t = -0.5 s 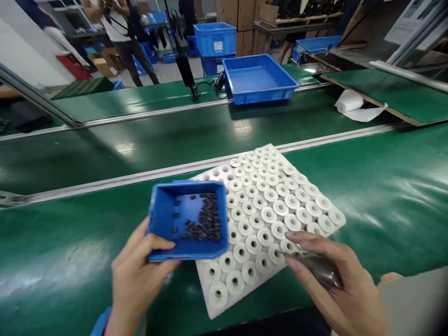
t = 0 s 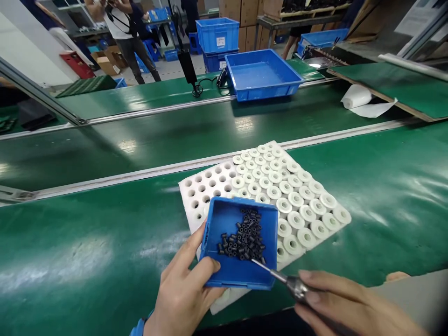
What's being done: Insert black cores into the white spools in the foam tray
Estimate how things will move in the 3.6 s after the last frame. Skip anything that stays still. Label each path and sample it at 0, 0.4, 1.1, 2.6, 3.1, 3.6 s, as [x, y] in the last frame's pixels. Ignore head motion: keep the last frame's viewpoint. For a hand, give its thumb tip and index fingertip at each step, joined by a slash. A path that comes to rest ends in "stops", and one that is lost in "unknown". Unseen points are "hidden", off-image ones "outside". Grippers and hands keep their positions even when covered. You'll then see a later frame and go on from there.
small blue bin of black cores: [240, 243] [244, 247] [261, 253] [270, 258] [271, 261] [274, 262]
left hand: [224, 267]/[213, 271] [228, 273]/[220, 278] [237, 274]/[232, 286] [247, 276]/[241, 286] [246, 278]/[244, 289] [247, 278]/[246, 288]

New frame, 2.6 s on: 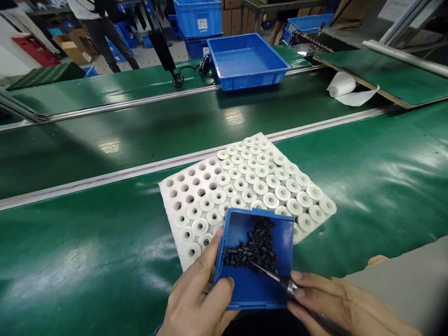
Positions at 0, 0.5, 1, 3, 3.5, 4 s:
small blue bin of black cores: [255, 259] [257, 262] [260, 263] hidden [206, 226] [219, 238]
metal pick tool with gray handle: hidden hidden [271, 286] hidden hidden [253, 257]

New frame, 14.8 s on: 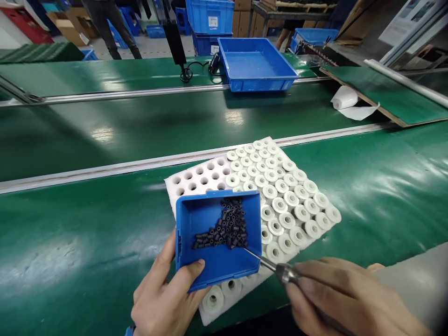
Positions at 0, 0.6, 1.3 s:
small blue bin of black cores: [218, 238] [227, 248] [235, 249]
metal pick tool with gray handle: [293, 278] [281, 270] [274, 266]
left hand: [196, 263]/[197, 266] [197, 271]/[205, 269] [208, 274]/[210, 274]
right hand: [294, 285]/[293, 287] [278, 269]/[281, 273] [269, 258]/[275, 269]

